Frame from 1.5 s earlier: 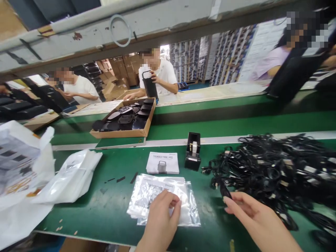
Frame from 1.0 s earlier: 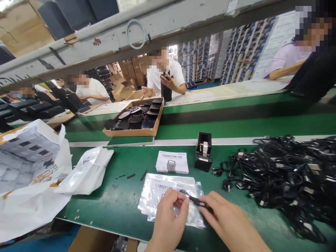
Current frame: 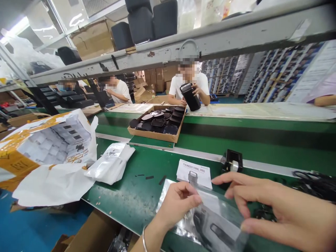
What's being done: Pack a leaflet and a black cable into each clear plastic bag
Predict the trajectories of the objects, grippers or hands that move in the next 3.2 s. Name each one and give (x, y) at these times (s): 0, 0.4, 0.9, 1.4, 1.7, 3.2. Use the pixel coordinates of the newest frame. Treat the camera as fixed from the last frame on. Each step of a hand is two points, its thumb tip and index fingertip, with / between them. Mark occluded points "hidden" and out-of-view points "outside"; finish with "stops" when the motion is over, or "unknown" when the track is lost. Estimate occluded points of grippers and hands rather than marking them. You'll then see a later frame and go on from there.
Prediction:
clear plastic bag: (216, 220) (210, 212) (215, 218) (216, 211) (208, 208) outside
white printed leaflet: (215, 228) (210, 216) (215, 219) (215, 212) (208, 209) outside
coiled black cable: (202, 228) (200, 221) (214, 223) (212, 222) (206, 219) hidden
left hand: (206, 198)/(198, 202) (201, 188)/(194, 189) (194, 181)/(195, 175) (206, 189)/(201, 193) (199, 187)/(195, 192) (109, 246)/(111, 234)
right hand: (241, 216)/(249, 222) (224, 196)/(220, 204) (233, 200)/(223, 203) (235, 172)/(235, 179) (230, 178)/(228, 185) (199, 183)/(195, 175)

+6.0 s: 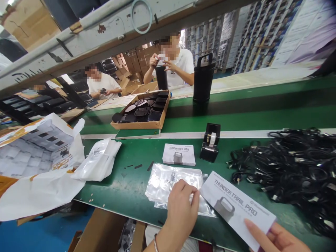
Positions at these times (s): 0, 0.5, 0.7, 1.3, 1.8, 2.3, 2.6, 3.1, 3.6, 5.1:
clear plastic bag: (180, 191) (178, 191) (178, 190) (180, 190) (184, 193) (183, 193) (177, 191) (159, 174) (188, 196) (190, 181)
white printed leaflet: hidden hidden hidden (176, 182) (175, 185) (175, 184) (172, 187) (153, 178) (183, 201) (188, 181)
coiled black cable: hidden hidden hidden (242, 176) (231, 180) (208, 192) (184, 190) (145, 192) (170, 201) (182, 188)
left hand: (193, 192)/(198, 195) (195, 196)/(200, 194) (197, 198)/(198, 196) (196, 188)/(201, 194) (192, 189)/(197, 195) (189, 184)/(191, 189) (189, 181)/(192, 186) (141, 165)/(153, 148) (177, 175)/(173, 177) (178, 164)/(179, 169)

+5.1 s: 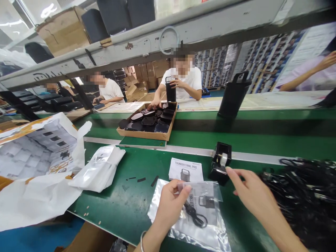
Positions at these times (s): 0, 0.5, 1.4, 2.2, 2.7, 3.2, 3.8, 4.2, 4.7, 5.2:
clear plastic bag: (201, 206) (195, 205) (174, 212) hidden hidden hidden hidden hidden hidden hidden
white printed leaflet: (201, 207) (195, 206) (175, 209) hidden hidden hidden hidden hidden hidden hidden
coiled black cable: (195, 216) (191, 215) (171, 227) hidden hidden hidden hidden hidden hidden hidden
white printed leaflet: (186, 172) (186, 172) (186, 172) (186, 173) (202, 179) (239, 207) (245, 227) (236, 227) (224, 228) (183, 210)
left hand: (191, 185)/(190, 190) (186, 184)/(186, 191) (163, 193)/(160, 203) (171, 178)/(170, 167) (179, 174)/(173, 166) (211, 222)/(202, 217) (198, 212)/(203, 217) (199, 215)/(205, 220) (208, 226)/(215, 232) (207, 223)/(214, 230)
right hand: (226, 169)/(227, 174) (220, 176)/(222, 183) (198, 210)/(209, 222) (188, 180)/(184, 175) (212, 184)/(216, 171) (252, 213)/(272, 244) (256, 235)/outside unknown

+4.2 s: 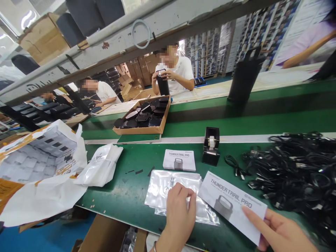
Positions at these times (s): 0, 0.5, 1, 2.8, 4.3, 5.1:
clear plastic bag: (183, 198) (180, 196) (185, 199) (187, 198) (190, 184) (188, 188)
white printed leaflet: (221, 201) (208, 201) (176, 191) (164, 208) (181, 183) (182, 192)
coiled black cable: (235, 167) (235, 167) (235, 165) (175, 198) (182, 194) (188, 197)
black tape dispenser: (211, 146) (211, 146) (211, 146) (211, 146) (204, 143) (203, 145)
left hand: (189, 195)/(195, 199) (196, 203)/(202, 207) (196, 201)/(202, 205) (166, 178)/(166, 182) (179, 166)/(178, 172) (181, 171)/(180, 174)

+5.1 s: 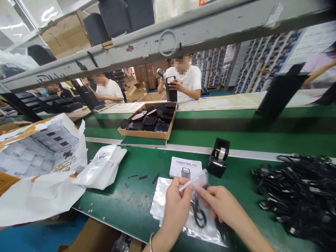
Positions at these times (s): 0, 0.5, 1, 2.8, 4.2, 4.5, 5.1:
clear plastic bag: (198, 202) (143, 247) hidden hidden hidden hidden hidden
white printed leaflet: (200, 208) (143, 249) hidden hidden hidden hidden hidden
coiled black cable: (198, 211) outside hidden hidden hidden hidden hidden
white printed leaflet: (186, 169) (186, 169) (186, 170) (246, 221) (228, 230) (189, 205) (186, 205)
left hand: (194, 184)/(192, 186) (142, 232)/(137, 233) outside (199, 211)/(205, 217) (208, 223)/(214, 228) (210, 210)/(213, 220) (206, 209)/(210, 218)
right hand: (197, 187)/(209, 206) (227, 169)/(233, 165) (194, 178)/(190, 171) (265, 227)/(263, 229) (245, 232)/(250, 248) (220, 199)/(222, 211) (253, 182)/(253, 182)

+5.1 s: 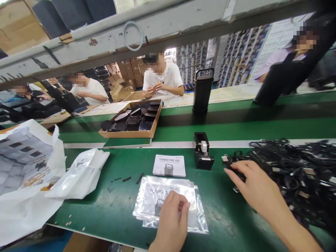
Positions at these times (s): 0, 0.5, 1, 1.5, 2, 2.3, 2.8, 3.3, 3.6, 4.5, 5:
clear plastic bag: (172, 208) (172, 209) (171, 210) (172, 215) (174, 215) (168, 216) (150, 190) (176, 202) (178, 191) (181, 192) (181, 194)
white printed leaflet: (165, 201) (165, 202) (163, 208) (161, 212) (162, 214) (161, 214) (150, 193) (174, 208) (178, 197) (181, 193) (181, 194)
coiled black cable: (235, 167) (193, 201) (194, 215) (200, 211) (198, 213) (176, 203) (146, 206) (166, 203) (168, 198) (171, 196) (172, 198)
left hand: (184, 202)/(188, 210) (186, 205)/(189, 212) (179, 205)/(183, 210) (183, 213)/(187, 218) (184, 216)/(188, 220) (183, 209)/(188, 215) (139, 177)/(151, 164) (162, 186)/(162, 190) (174, 181)/(170, 176) (171, 173)/(173, 179) (171, 175)/(172, 179)
right hand: (225, 170)/(227, 170) (200, 203)/(194, 207) (213, 209)/(208, 219) (208, 202)/(203, 209) (205, 205)/(204, 216) (186, 200)/(190, 218) (150, 180)/(157, 191) (197, 193)/(194, 176) (188, 176)/(188, 181) (206, 154)/(209, 159) (203, 164)/(203, 170)

